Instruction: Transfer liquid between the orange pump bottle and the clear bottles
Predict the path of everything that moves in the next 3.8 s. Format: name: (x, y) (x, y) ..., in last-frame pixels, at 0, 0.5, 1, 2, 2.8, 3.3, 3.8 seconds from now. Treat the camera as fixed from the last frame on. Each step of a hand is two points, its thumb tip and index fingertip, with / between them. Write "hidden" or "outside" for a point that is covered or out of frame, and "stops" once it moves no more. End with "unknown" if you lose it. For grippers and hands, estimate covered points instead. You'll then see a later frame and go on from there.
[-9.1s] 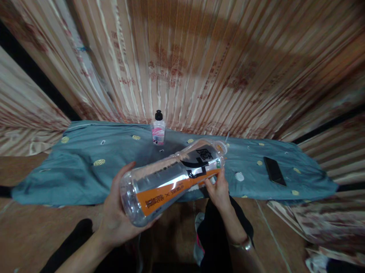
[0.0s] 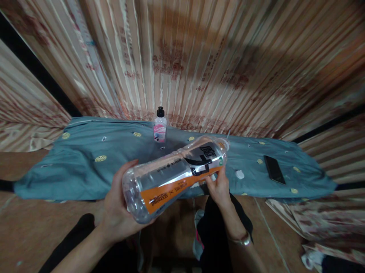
right hand: (204, 171)/(214, 160) (204, 172)/(215, 159) (202, 171)/(213, 159) (214, 169)/(232, 150) (206, 160)/(213, 139) (208, 159)/(214, 140) (209, 156)/(215, 141)

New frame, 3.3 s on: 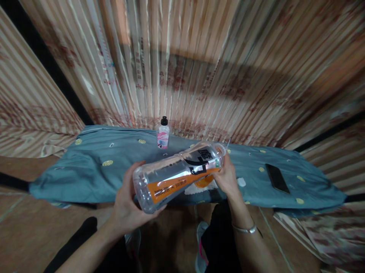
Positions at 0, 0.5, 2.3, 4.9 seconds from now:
right hand: (208, 163)/(214, 146) (209, 161)/(215, 147) (210, 158)/(212, 149) (211, 155)/(213, 146)

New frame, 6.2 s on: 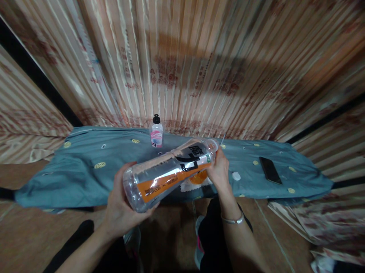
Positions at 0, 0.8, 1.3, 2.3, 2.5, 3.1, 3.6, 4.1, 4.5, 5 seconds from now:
left hand: (153, 196)/(134, 161) (158, 196)/(134, 160) (155, 196)/(136, 164) (154, 195)/(133, 157) (154, 194)/(131, 156) stops

